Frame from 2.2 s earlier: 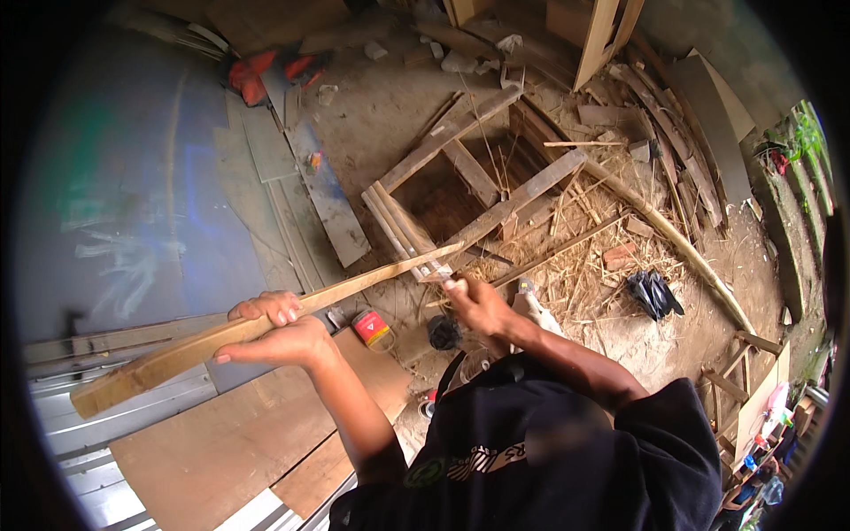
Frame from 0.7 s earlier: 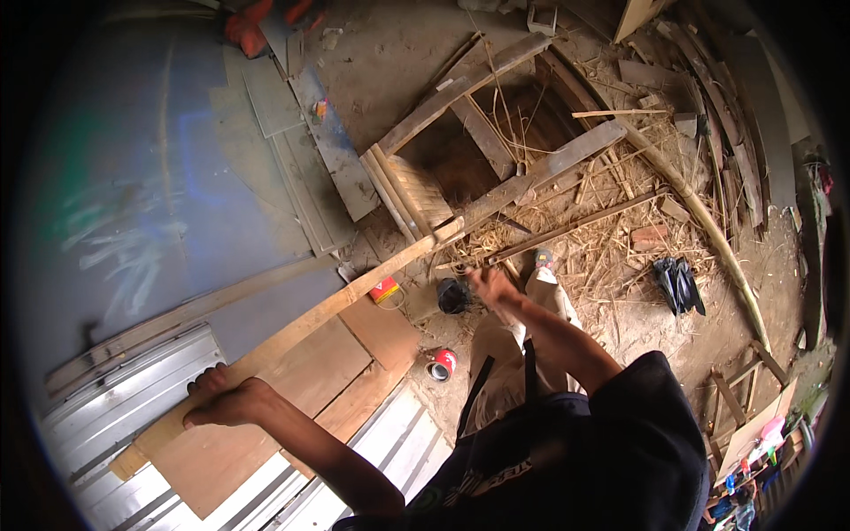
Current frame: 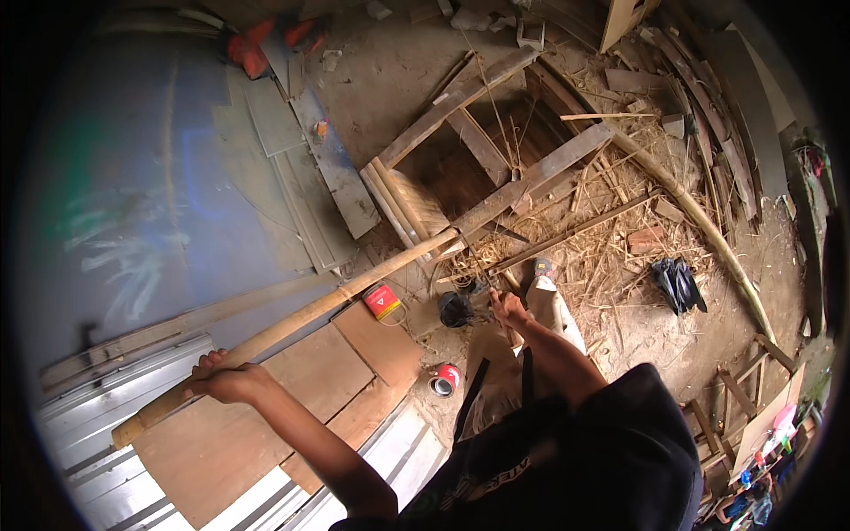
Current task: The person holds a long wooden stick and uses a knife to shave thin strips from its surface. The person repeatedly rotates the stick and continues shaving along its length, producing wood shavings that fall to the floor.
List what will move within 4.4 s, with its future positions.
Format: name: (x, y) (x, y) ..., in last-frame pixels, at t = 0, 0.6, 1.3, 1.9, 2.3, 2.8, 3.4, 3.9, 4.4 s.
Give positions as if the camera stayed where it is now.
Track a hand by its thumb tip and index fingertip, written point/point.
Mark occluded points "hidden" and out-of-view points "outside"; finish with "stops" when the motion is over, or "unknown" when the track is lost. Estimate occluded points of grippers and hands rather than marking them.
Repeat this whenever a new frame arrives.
long bamboo stick: (311, 313) (329, 335) (381, 348) (406, 279) (261, 404) (207, 390) (205, 390) (211, 399) (212, 377)
machete knife with wooden handle: (479, 269) (464, 250) (498, 304) (474, 295) (495, 269) (513, 273) (457, 292) (337, 284) (345, 275)
left hand: (185, 396)/(202, 365) (233, 429)/(229, 402) (302, 405)/(302, 401) (316, 383)/(314, 340) (185, 392)/(214, 357) (93, 384)/(108, 349) (92, 400)/(96, 343) (110, 419)/(127, 386) (125, 406)/(145, 362)
right hand: (488, 293)/(494, 304) (459, 304)/(467, 307) (439, 312)/(440, 295) (396, 346)/(405, 323) (430, 335)/(440, 316) (508, 328)/(503, 335) (471, 344)/(477, 345) (356, 328)/(380, 326) (369, 317)/(388, 302)

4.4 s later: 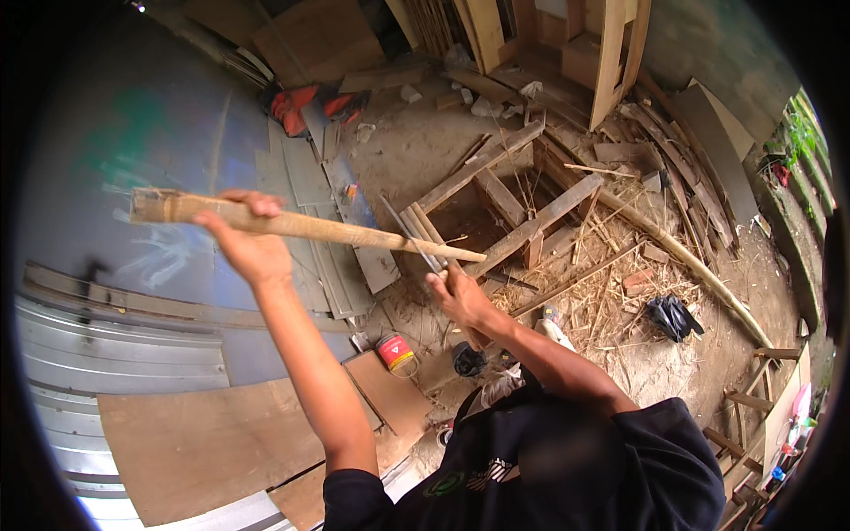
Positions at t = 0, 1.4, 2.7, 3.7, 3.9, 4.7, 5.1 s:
long bamboo stick: (321, 230) (352, 214) (330, 178) (353, 220) (339, 229) (336, 194) (326, 216)
machete knife with wooden handle: (414, 244) (494, 282) (429, 230) (487, 291) (492, 277) (521, 235) (363, 246)
left hand: (197, 217)/(246, 200) (200, 147)/(234, 151) (237, 156)/(278, 172) (207, 176)/(237, 196) (203, 187)/(229, 197) (228, 161)/(258, 164) (173, 234)/(228, 201)
right hand: (432, 279)/(443, 278) (504, 295)/(510, 298) (433, 240)/(436, 263) (496, 295)/(498, 308) (501, 295)/(508, 305) (539, 277)/(545, 269) (430, 291)/(433, 267)

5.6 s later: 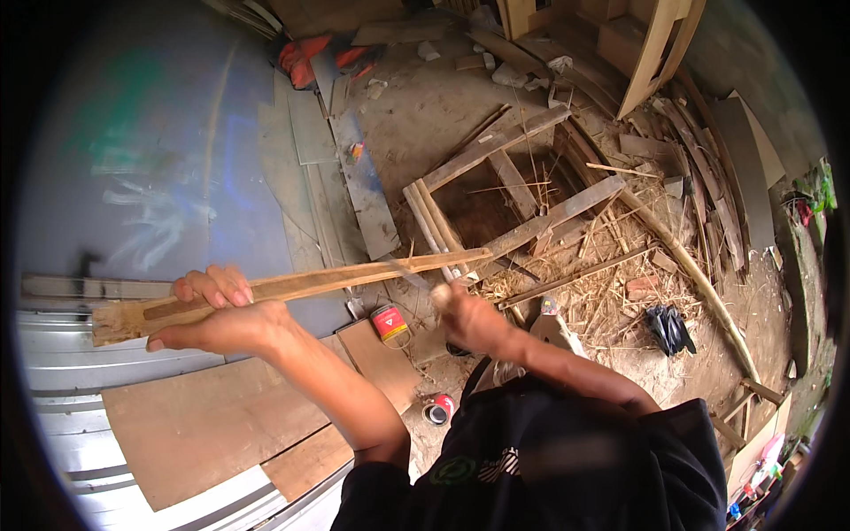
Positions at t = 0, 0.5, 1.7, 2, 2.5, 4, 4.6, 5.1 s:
long bamboo stick: (305, 283) (317, 279) (354, 249) (350, 248) (360, 247) (345, 228) (336, 160) (346, 166)
machete knife with wooden handle: (412, 277) (439, 276) (422, 282) (469, 259) (459, 272) (521, 269) (552, 242) (436, 194)
left hand: (150, 352)/(192, 292) (151, 350)/(192, 284) (185, 275)/(234, 243) (180, 269)/(229, 242) (175, 255)/(222, 236) (188, 232)/(232, 212) (226, 95)/(228, 84) (249, 81)/(263, 77)
right hand: (437, 320)/(444, 294) (460, 315)/(456, 291) (466, 299)/(472, 290) (483, 288)/(485, 278) (485, 294)/(488, 280) (532, 287)/(536, 283) (558, 278)/(561, 285) (468, 265)/(475, 259)

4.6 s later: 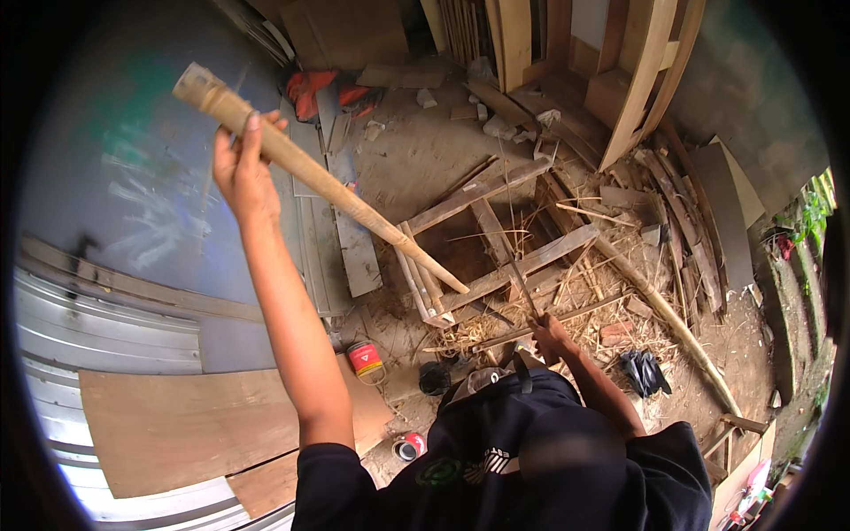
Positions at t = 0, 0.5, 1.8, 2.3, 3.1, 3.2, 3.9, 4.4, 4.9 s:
long bamboo stick: (332, 190) (340, 195) (295, 262) (297, 271) (333, 256) (329, 255) (329, 263) stops
machete knife with wooden handle: (523, 285) (417, 233) (406, 275) (439, 299) (463, 311) (424, 292) (441, 299) (418, 300) (471, 314)
left hand: (251, 119)/(252, 109) (273, 112)/(283, 110) (178, 232)/(241, 229) (188, 265)/(239, 252) (169, 218)/(215, 218) (172, 215)/(215, 222) (175, 224)/(212, 237) (173, 221)/(210, 238) (167, 233)/(208, 230)
right hand: (528, 319)/(531, 326) (441, 300)/(449, 295) (427, 324)/(435, 328) (443, 319)/(453, 325) (460, 326)/(467, 331) (431, 317)/(433, 317) (442, 322)/(450, 325) (452, 329)/(459, 326) (478, 334)/(487, 340)

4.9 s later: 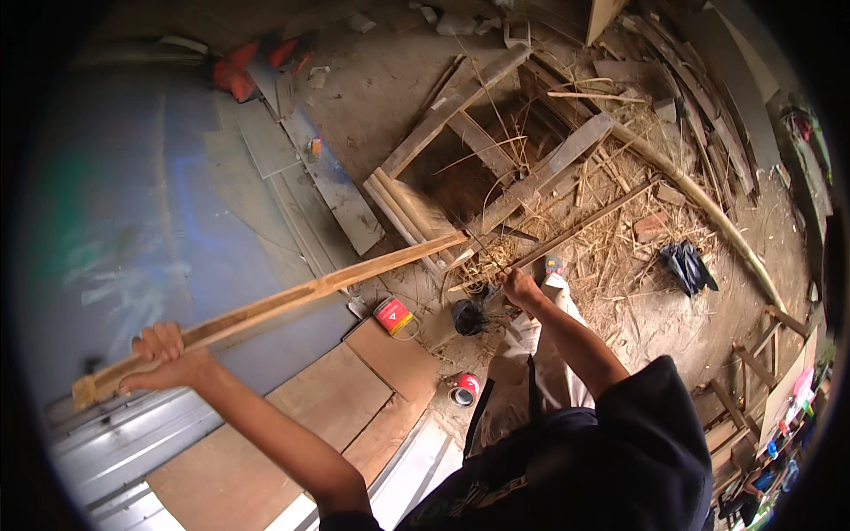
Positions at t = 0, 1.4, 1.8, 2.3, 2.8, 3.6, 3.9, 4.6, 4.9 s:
long bamboo stick: (287, 300) (259, 372) (287, 416) (374, 347) (404, 340) (394, 330) (385, 353) (372, 347) (376, 334)
machete knife with wooden handle: (486, 252) (162, 237) hidden hidden (350, 238) (400, 332) (388, 282) (394, 330) (401, 313)
left hand: (119, 384)/(146, 354) (227, 396)/(272, 339) (308, 422)/(290, 361) (420, 387)/(425, 375) (434, 375)/(439, 377) (430, 381)/(443, 389) (422, 391)/(434, 399) (417, 404)/(425, 410) (429, 415)/(435, 418)
right hand: (501, 275)/(512, 277) (331, 407)/(355, 345) (248, 461)/(248, 409) (266, 208)/(323, 154) (394, 334)/(408, 310) (459, 307)/(452, 286) (451, 263)/(454, 247) (436, 251)/(446, 232) (435, 201)/(435, 175)

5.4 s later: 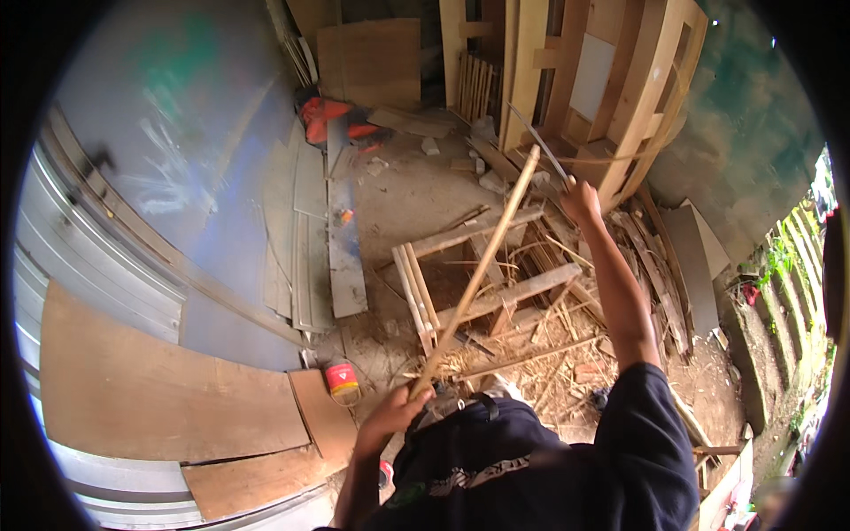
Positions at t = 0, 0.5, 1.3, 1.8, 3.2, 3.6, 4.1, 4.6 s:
long bamboo stick: (465, 303) (429, 296) (421, 301) (452, 311) (438, 301) (417, 288) (428, 308) (433, 304)
machete knife with wooden handle: (549, 153) (523, 236) (469, 252) (543, 201) (525, 222) (443, 304) (471, 233) (455, 287)
left hand: (427, 389)/(429, 392) (426, 353)/(429, 358) (418, 362)/(420, 364) (426, 400)/(425, 399) (414, 377)/(408, 389) (407, 349)/(425, 363) (446, 376)/(429, 373) (434, 402)/(420, 397)
right hand: (556, 192)/(566, 196) (509, 289)/(512, 297) (505, 262)/(511, 258) (548, 233)/(554, 230) (538, 259)/(542, 266) (488, 315)/(496, 312) (508, 261)/(515, 258) (522, 257)/(521, 255)

